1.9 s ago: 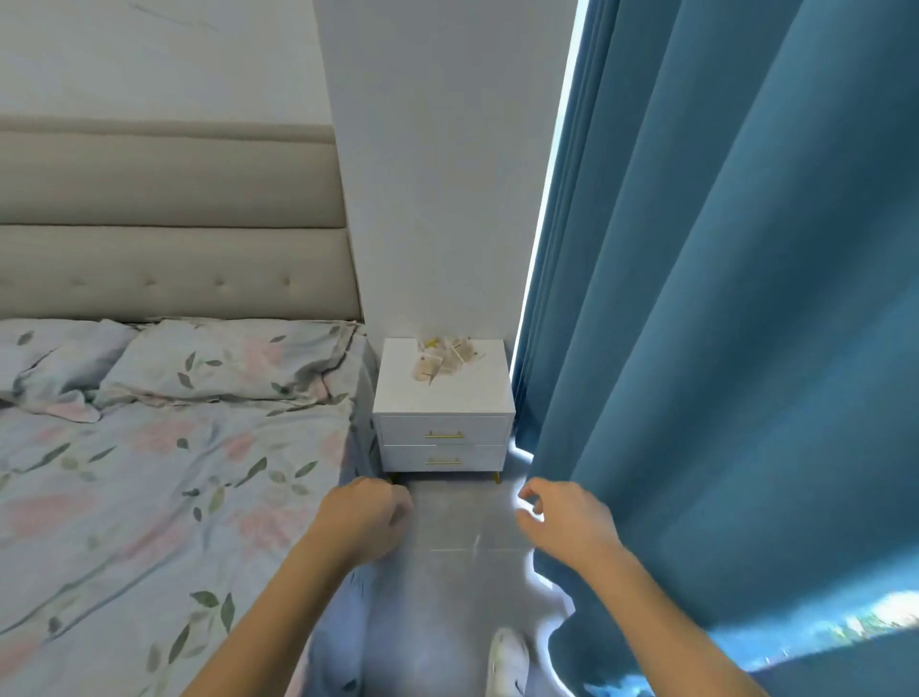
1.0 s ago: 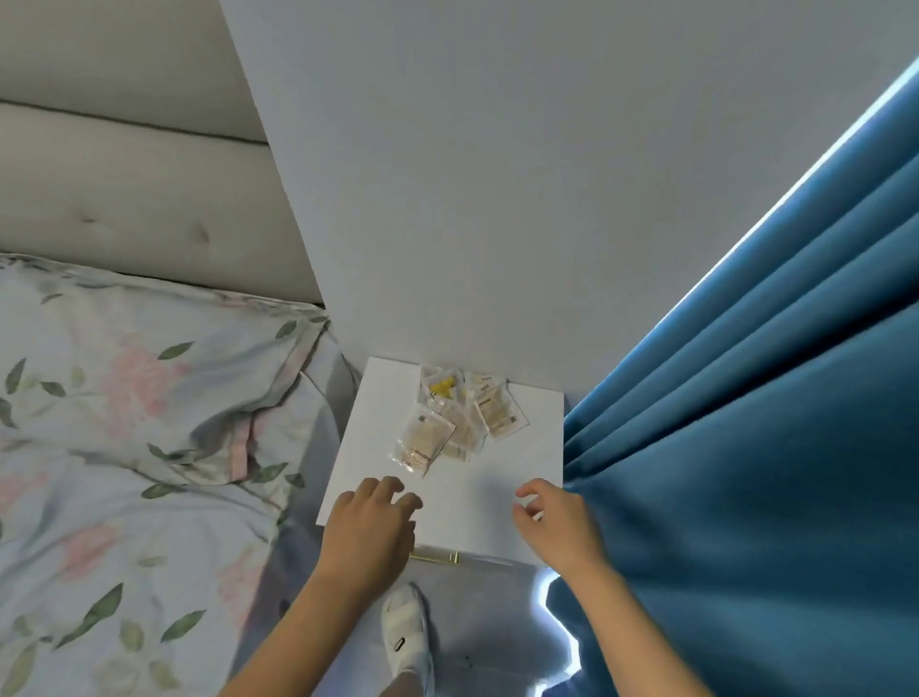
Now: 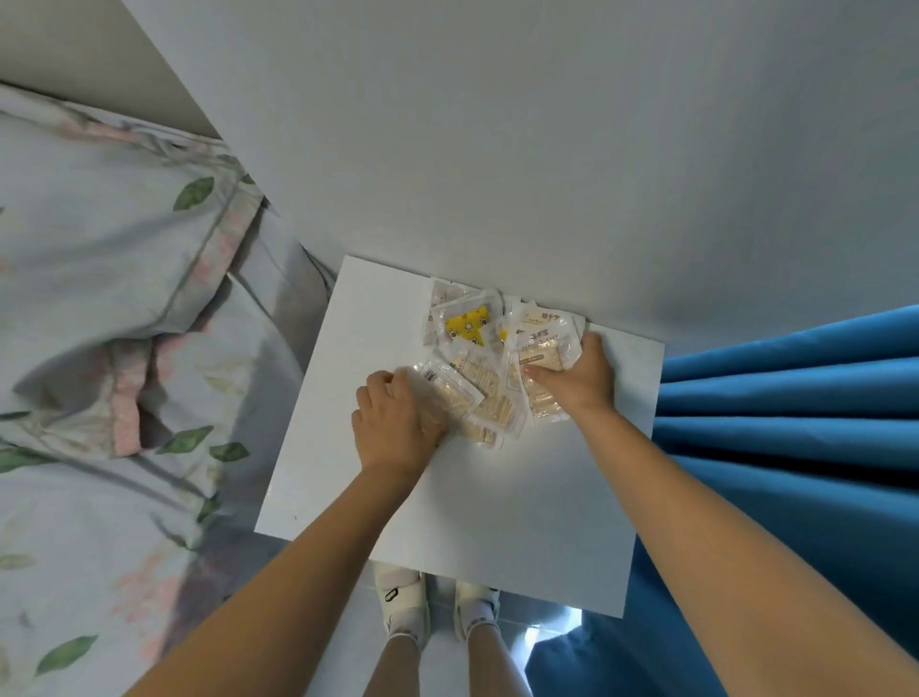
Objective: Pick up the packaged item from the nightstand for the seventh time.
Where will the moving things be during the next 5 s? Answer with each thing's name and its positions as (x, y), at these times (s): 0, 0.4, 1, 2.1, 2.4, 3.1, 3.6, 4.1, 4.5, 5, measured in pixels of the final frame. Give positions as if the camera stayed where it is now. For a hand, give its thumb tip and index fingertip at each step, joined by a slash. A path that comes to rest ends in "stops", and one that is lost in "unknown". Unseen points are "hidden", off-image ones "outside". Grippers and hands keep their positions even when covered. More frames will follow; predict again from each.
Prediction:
bunch of beige packets: (445, 395) (442, 415) (434, 438) (357, 480) outside hidden hidden hidden hidden hidden
bunch of beige packets: (546, 366) (550, 390) (536, 447) (518, 472) (476, 610) hidden hidden hidden hidden hidden
left hand: (448, 418)/(404, 374) (447, 418)/(411, 411) (458, 435)/(449, 424) (355, 490)/(343, 448) outside unknown
right hand: (520, 367)/(563, 345) (533, 376)/(546, 363) (509, 436)/(531, 405) (490, 482)/(496, 439) (409, 674)/(408, 566) unknown

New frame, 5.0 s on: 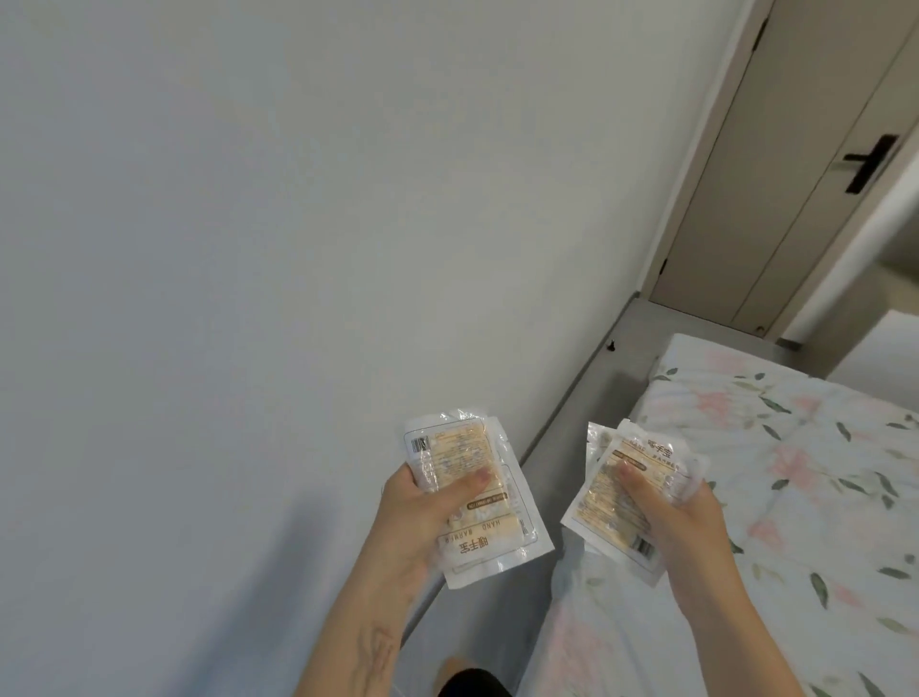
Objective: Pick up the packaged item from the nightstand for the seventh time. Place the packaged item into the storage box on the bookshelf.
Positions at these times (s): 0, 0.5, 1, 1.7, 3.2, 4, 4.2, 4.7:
bunch of beige packets: (474, 497) (557, 346) (628, 234) (663, 180) (805, 116) outside outside outside
bunch of beige packets: (630, 499) (651, 375) (713, 267) (722, 196) (854, 126) outside outside outside
left hand: (495, 484)/(480, 461) (574, 337)/(564, 330) (641, 223)/(633, 225) (672, 173)/(669, 174) (814, 110)/(813, 111) outside outside outside
right hand: (618, 465)/(624, 451) (645, 354)/(650, 351) (710, 254)/(718, 250) (721, 185)/(724, 186) (855, 119)/(860, 119) outside outside outside

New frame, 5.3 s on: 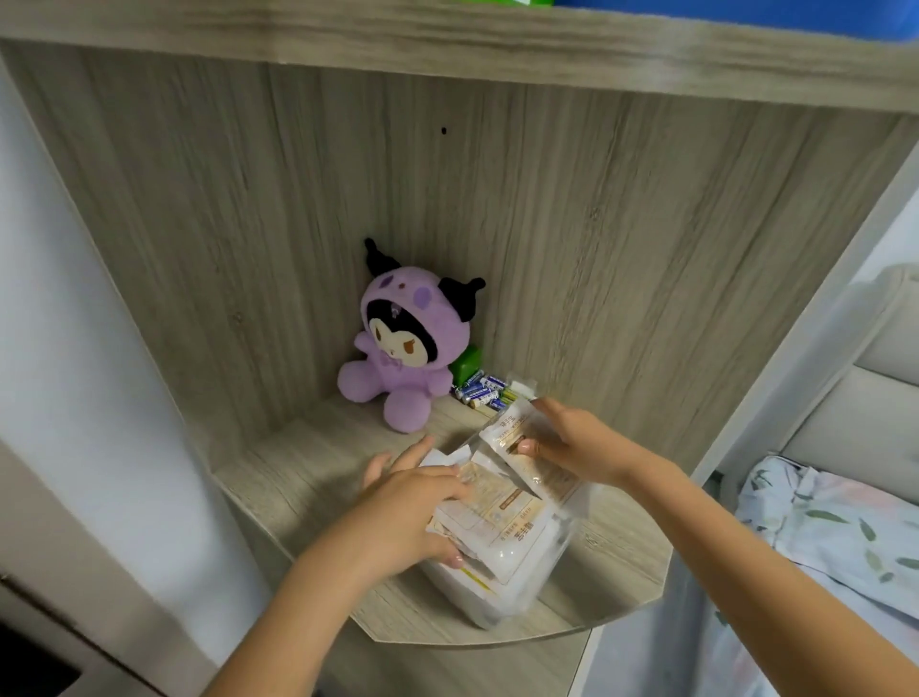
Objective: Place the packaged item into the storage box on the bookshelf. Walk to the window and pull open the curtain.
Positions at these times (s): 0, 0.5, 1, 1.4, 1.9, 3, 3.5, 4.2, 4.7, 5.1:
left hand: (471, 550)/(482, 475) (489, 563)/(482, 503) (519, 524)/(449, 441) (522, 532)/(451, 443) (507, 534)/(455, 436) unknown
right hand: (518, 443)/(527, 397) (517, 451)/(523, 412) (536, 477)/(540, 422) (535, 478)/(533, 423) (556, 476)/(549, 442) unknown

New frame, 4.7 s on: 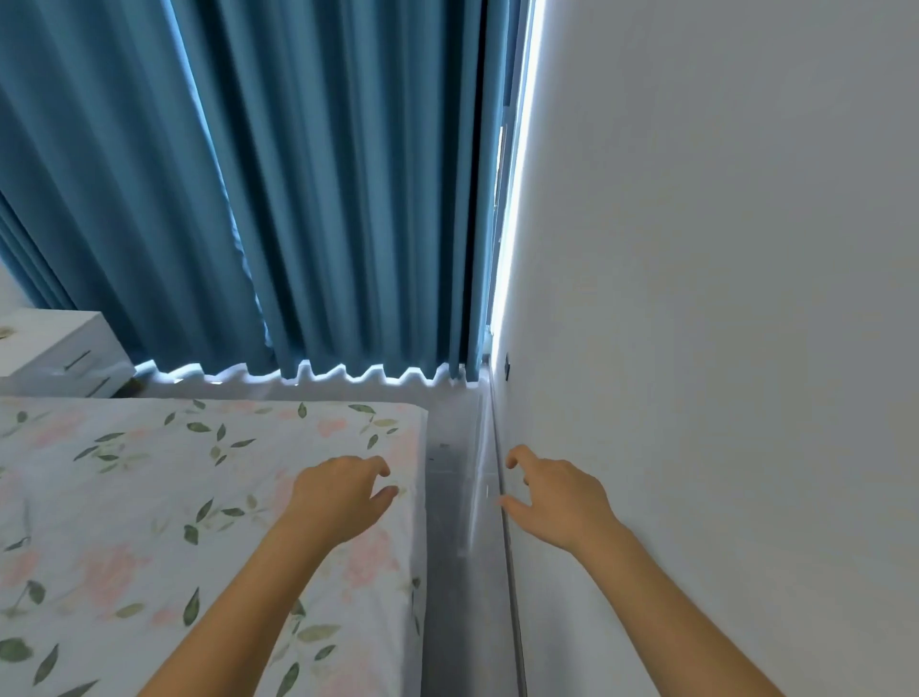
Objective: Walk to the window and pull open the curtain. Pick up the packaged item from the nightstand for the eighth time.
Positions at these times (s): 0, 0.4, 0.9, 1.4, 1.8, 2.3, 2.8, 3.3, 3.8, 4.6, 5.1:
left hand: (400, 478)/(391, 459) (402, 371)/(397, 368) (410, 265)/(408, 266) (396, 244)/(394, 249) (371, 207)/(372, 213) (307, 199)/(306, 205) (221, 227)/(221, 234) (95, 227)/(101, 235) (18, 236)/(20, 245) outside outside
right hand: (497, 489)/(507, 458) (482, 373)/(488, 364) (458, 260)/(464, 264) (446, 238)/(451, 240) (409, 204)/(414, 208) (339, 186)/(340, 189) (241, 206)/(240, 209) (133, 209)/(127, 211) (54, 222)/(49, 225) (18, 296)/(7, 296) outside

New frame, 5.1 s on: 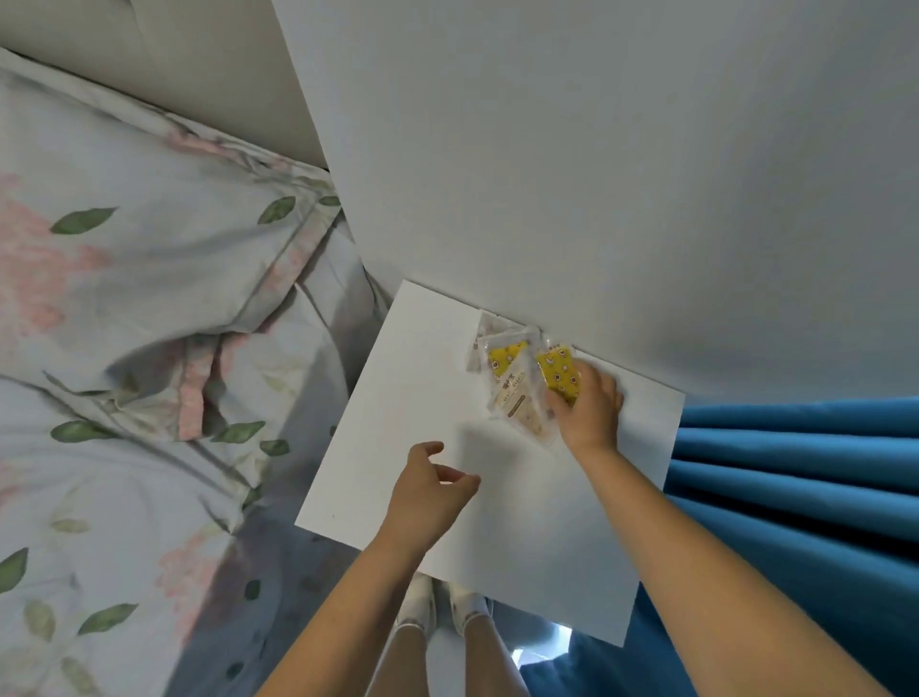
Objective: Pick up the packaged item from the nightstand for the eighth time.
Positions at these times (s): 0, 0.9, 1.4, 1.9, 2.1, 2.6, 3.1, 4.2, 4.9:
bunch of yellow patterned and beige packets: (556, 374) (498, 440) (447, 441) (438, 432) (445, 433) (438, 443) (449, 449) (356, 503) hidden
bunch of yellow patterned and white packets: (505, 355) (505, 355) (505, 355) (499, 378) (503, 382) (514, 394) (499, 402) (458, 452) hidden
left hand: (477, 469)/(441, 438) (503, 426)/(469, 429) (439, 408)/(446, 405) (422, 413)/(420, 407) (421, 419)/(424, 410) (413, 431)/(420, 423) (424, 439)/(429, 431) (326, 501)/(334, 494) unknown
right hand: (543, 391)/(573, 364) (486, 446)/(486, 419) (440, 435)/(424, 411) (481, 364)/(518, 334) (478, 377)/(533, 350) (502, 397)/(513, 380) (483, 398)/(494, 367) (445, 451)/(438, 433) unknown

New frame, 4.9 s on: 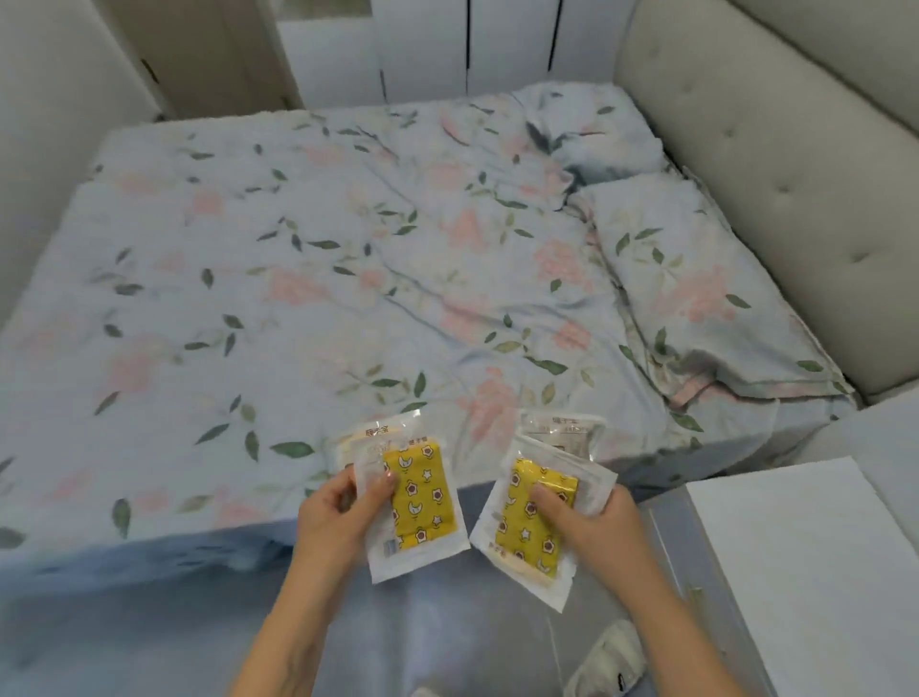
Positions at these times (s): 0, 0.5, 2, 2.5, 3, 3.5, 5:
bunch of yellow patterned and beige packets: (411, 496) outside outside outside outside outside outside
bunch of yellow patterned and white packets: (541, 512) outside outside outside outside outside outside
left hand: (392, 478)/(398, 473) outside outside outside outside outside outside
right hand: (532, 493)/(535, 480) outside outside outside outside outside outside

